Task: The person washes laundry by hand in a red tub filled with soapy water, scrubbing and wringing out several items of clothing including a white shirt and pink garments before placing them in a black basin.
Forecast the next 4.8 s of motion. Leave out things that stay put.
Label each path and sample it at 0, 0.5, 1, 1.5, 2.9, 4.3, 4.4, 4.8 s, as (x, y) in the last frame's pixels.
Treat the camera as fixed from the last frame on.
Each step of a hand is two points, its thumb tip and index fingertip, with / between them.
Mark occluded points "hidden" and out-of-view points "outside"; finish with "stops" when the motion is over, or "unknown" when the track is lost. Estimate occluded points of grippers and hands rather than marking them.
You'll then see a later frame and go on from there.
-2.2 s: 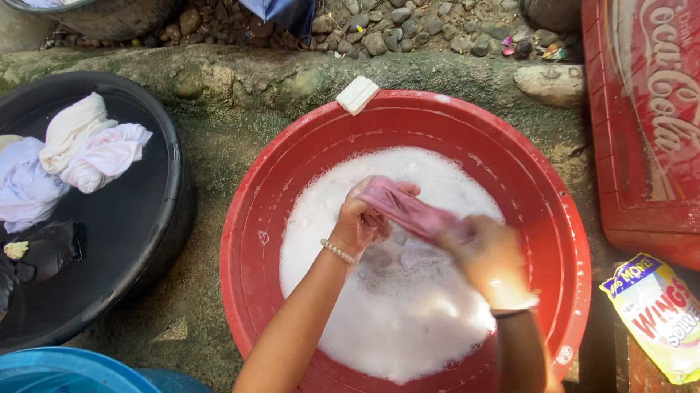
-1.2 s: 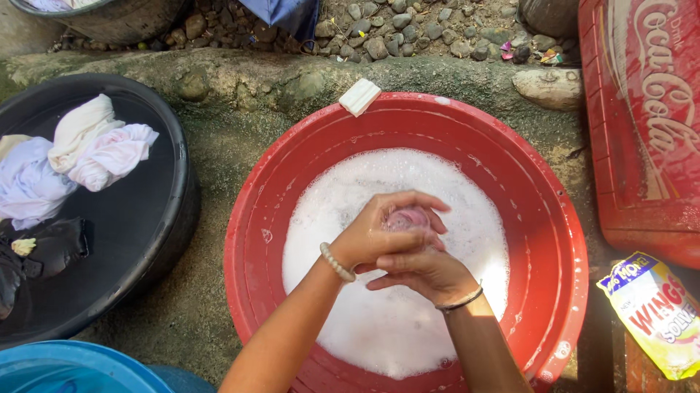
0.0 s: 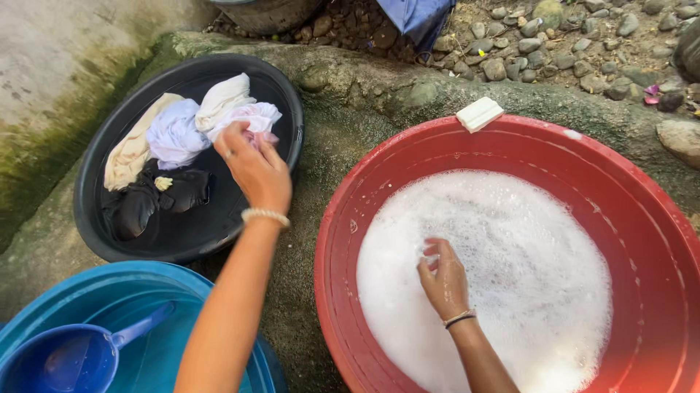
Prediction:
pink garment: (256, 139) (269, 149) stops
pale lavender-white garment: hidden (467, 290) (493, 250) hidden (470, 257) (479, 244) (479, 244) (543, 264)
left hand: (275, 142)/(257, 129) (428, 239)/(431, 221) (459, 264)/(465, 256) (501, 253)/(498, 255) (466, 259)/(457, 252) (425, 278)/(422, 250) (443, 305)/(431, 268) (422, 273)/(427, 269)
right hand: (417, 260)/(430, 236) (465, 296)/(480, 284) (514, 241)/(493, 227) (488, 266)/(486, 254) (478, 259)/(475, 259) (520, 285)/(551, 265) (515, 284)/(539, 272) (584, 242)/(547, 232)

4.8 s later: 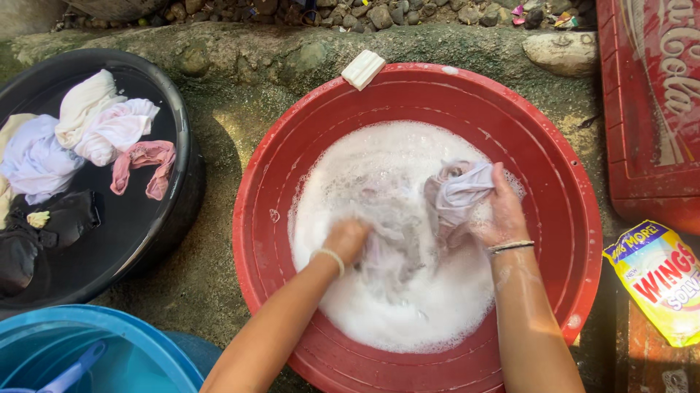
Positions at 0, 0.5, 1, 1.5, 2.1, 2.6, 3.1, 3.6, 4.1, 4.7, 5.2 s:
pale lavender-white garment: (462, 196) (460, 187) (414, 186) (417, 217) (401, 223) (412, 204) (414, 203) (397, 194) (414, 221) (403, 179) (379, 194)
left hand: (367, 236)/(372, 230) (372, 173)/(368, 148) (416, 152)/(404, 164) (385, 147)/(394, 151) (390, 165)/(388, 196) (395, 209)/(389, 207) (392, 173)/(399, 213) (361, 135)/(404, 154) (442, 211)/(457, 225) (391, 185)/(398, 179) (366, 150)/(385, 159)
right hand: (494, 164)/(462, 165) (481, 163)/(459, 158) (432, 199)/(441, 180) (413, 205)/(412, 190) (405, 208)/(401, 213) (434, 190)/(437, 184) (454, 180)/(435, 168) (466, 173)/(396, 192) (432, 191)/(407, 194) (419, 191)/(398, 177) (433, 186)/(396, 191)

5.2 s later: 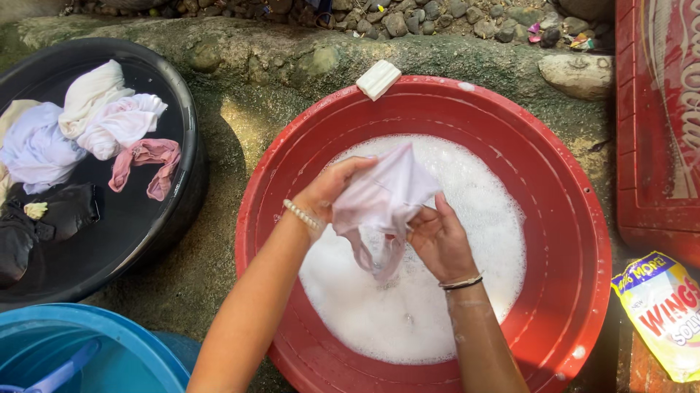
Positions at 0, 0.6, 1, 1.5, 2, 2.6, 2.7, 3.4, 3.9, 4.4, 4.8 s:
pale lavender-white garment: (383, 205) (378, 210) (397, 207) (380, 197) (421, 200) (396, 212) (393, 216) (404, 242) (412, 210) (406, 248) (403, 219)
white soap bar: (377, 80) (377, 80) (377, 80) (394, 135) (409, 182) (344, 85) (343, 84) hidden hidden hidden hidden
left hand: (372, 160)/(389, 170) (376, 155)/(379, 178) (384, 115)/(394, 50) (441, 164)/(432, 152) (421, 183)/(416, 185) (354, 105)/(339, 75) (357, 104)/(338, 71) (426, 209)/(390, 218) (429, 219)/(417, 221) (426, 194)/(397, 220) (399, 187)/(382, 205)
right hand: (436, 199)/(399, 202) (419, 216)/(400, 198) (440, 202)/(420, 195) (441, 203)/(421, 193) (436, 214)/(422, 212) (406, 224)/(403, 216) (408, 223)/(405, 225) (419, 240)/(405, 225) (410, 224)/(414, 235) (421, 230)/(412, 232) (432, 226)/(441, 233)

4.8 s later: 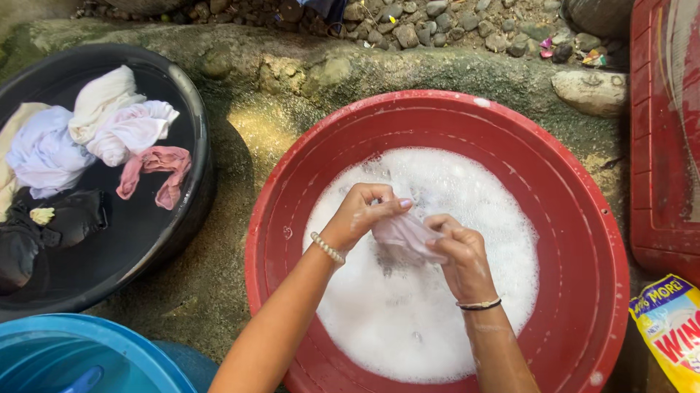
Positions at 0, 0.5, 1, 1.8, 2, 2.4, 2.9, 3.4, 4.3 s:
pale lavender-white garment: (408, 236) (392, 247) (398, 240) (411, 235) (414, 234) (420, 231) (424, 247) (431, 263) (410, 246)
left hand: (406, 204)/(388, 222) (462, 240)/(440, 247) (463, 241)/(454, 243) (441, 235)/(431, 240) (453, 233)/(443, 236) (439, 224)/(444, 207) (446, 217)/(405, 229) (463, 223)/(442, 230) (386, 252)/(386, 247)
right hand: (437, 244)/(445, 251) (430, 240)/(424, 236) (443, 233)/(435, 233) (438, 233)/(429, 229) (446, 228)/(434, 230) (436, 236)/(424, 233) (448, 248)/(436, 249) (450, 232)/(442, 226) (427, 256)/(424, 253)

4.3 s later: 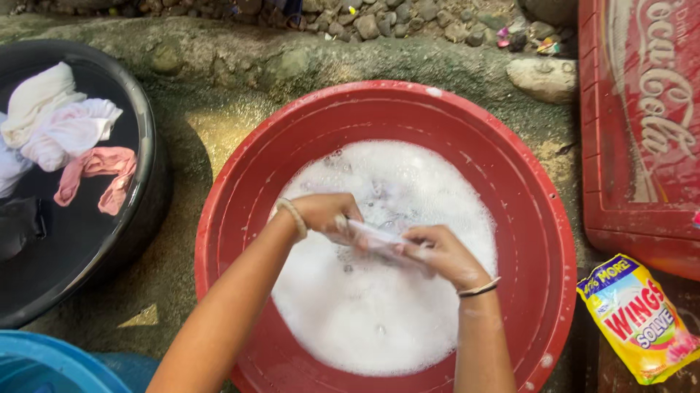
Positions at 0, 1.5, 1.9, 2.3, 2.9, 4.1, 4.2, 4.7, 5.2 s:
pale lavender-white garment: (383, 240) (431, 230) (376, 227) (385, 227) (379, 223) (382, 210) (384, 205) (384, 209) (398, 249)
left hand: (358, 247)/(359, 242) (413, 215)/(403, 226) (377, 156)/(373, 168) (369, 209)/(373, 221) (352, 191)/(351, 191) (355, 157)/(348, 182) (331, 139)/(339, 166) (367, 141)/(407, 169) (368, 173)/(375, 229)
right hand: (401, 249)/(398, 247) (416, 214)/(400, 211) (399, 242)/(391, 211) (398, 247)/(401, 218) (415, 240)/(422, 207) (415, 225)/(418, 238) (430, 234)/(432, 239) (367, 248)/(369, 246) (425, 225)/(405, 219)

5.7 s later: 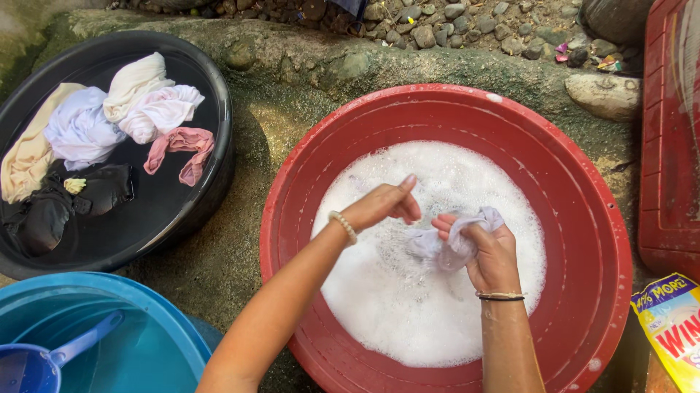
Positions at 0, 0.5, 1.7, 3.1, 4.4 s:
pale lavender-white garment: (457, 238) (454, 234) (422, 235) (433, 241) (428, 240)
left hand: (413, 178)/(415, 222) (435, 190)/(435, 233) (453, 210)/(421, 226) (475, 244)/(455, 249) (457, 195)/(440, 205)
right hand: (468, 224)/(465, 214) (463, 220)/(465, 213) (430, 239)/(430, 225) (445, 225)/(437, 222) (444, 236)/(436, 222)

